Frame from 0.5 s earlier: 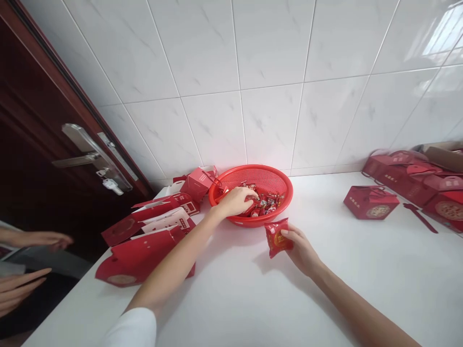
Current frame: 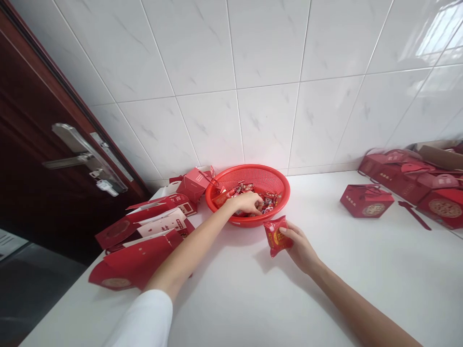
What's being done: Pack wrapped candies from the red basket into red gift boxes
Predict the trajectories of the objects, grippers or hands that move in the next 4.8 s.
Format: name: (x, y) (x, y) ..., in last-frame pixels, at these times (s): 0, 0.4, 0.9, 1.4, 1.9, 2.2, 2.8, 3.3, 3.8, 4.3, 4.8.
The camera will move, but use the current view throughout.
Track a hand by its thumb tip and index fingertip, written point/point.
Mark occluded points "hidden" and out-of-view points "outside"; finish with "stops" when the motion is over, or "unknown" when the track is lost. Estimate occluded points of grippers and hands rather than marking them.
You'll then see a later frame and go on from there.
small gold and white wrapped candy: hidden (248, 192) (256, 219) (267, 230) stops
left hand: (259, 215)/(259, 215) (258, 199)/(256, 193) (267, 229)/(267, 215) (266, 215)/(268, 207) (262, 209)/(264, 201) (259, 198)/(264, 191) (241, 186)/(251, 181) (255, 216)/(262, 213) (252, 215)/(257, 213) (261, 189)/(259, 192) (258, 198)/(257, 199)
right hand: (277, 228)/(273, 228) (278, 225)/(271, 225) (276, 228)/(269, 220) (272, 234)/(268, 225) (271, 235)/(268, 228) (272, 234)/(269, 227) (273, 232)/(271, 226) stops

